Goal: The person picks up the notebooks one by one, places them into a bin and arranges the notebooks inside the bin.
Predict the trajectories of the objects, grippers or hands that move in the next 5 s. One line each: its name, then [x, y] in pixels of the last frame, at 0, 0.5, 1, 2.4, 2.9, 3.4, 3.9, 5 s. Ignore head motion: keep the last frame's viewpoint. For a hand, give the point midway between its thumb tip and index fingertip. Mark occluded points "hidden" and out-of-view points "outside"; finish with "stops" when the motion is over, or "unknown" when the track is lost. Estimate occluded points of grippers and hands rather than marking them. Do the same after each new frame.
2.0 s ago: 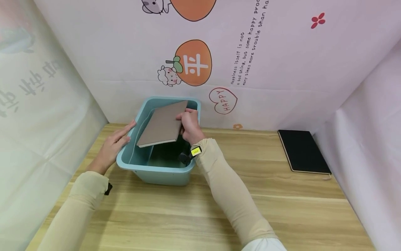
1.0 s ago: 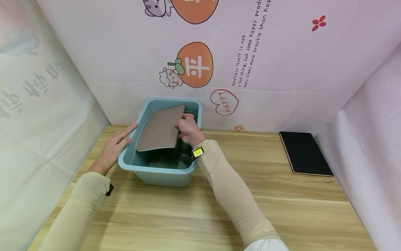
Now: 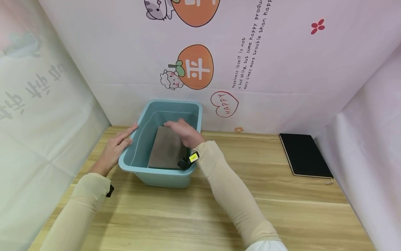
right hand: [176, 122] [171, 115] [170, 108] [190, 111] unknown

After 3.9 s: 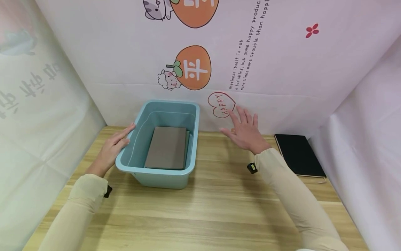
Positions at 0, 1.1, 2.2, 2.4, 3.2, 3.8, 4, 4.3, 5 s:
black notebook: [299, 155] [299, 155] [299, 155] [298, 155] [297, 155] [298, 155] [296, 155] [293, 156] [287, 157]
right hand: [229, 120] [264, 126] [297, 145] [300, 148] [304, 155] [304, 157] [301, 157] [299, 157] [297, 158]

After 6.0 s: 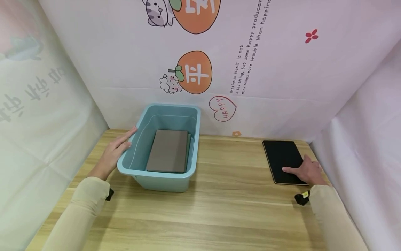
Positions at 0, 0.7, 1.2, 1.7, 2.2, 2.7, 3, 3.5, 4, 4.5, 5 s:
black notebook: [285, 162] [283, 161] [274, 160] [271, 161] [268, 157] [266, 151] [263, 148] [257, 144] [251, 141] [240, 138] [229, 134]
right hand: [300, 162] [298, 158] [292, 156] [289, 157] [287, 153] [285, 149] [283, 145] [277, 141] [271, 138] [260, 134] [250, 131]

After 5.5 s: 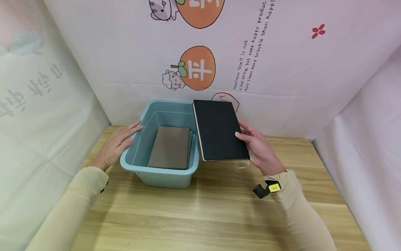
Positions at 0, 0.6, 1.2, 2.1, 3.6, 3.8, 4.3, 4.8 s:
black notebook: [219, 130] [200, 126] [184, 121] [173, 121] [163, 131] [163, 132] [168, 143] hidden
right hand: [239, 126] [222, 122] [205, 119] [195, 116] [186, 125] [185, 126] [179, 130] unknown

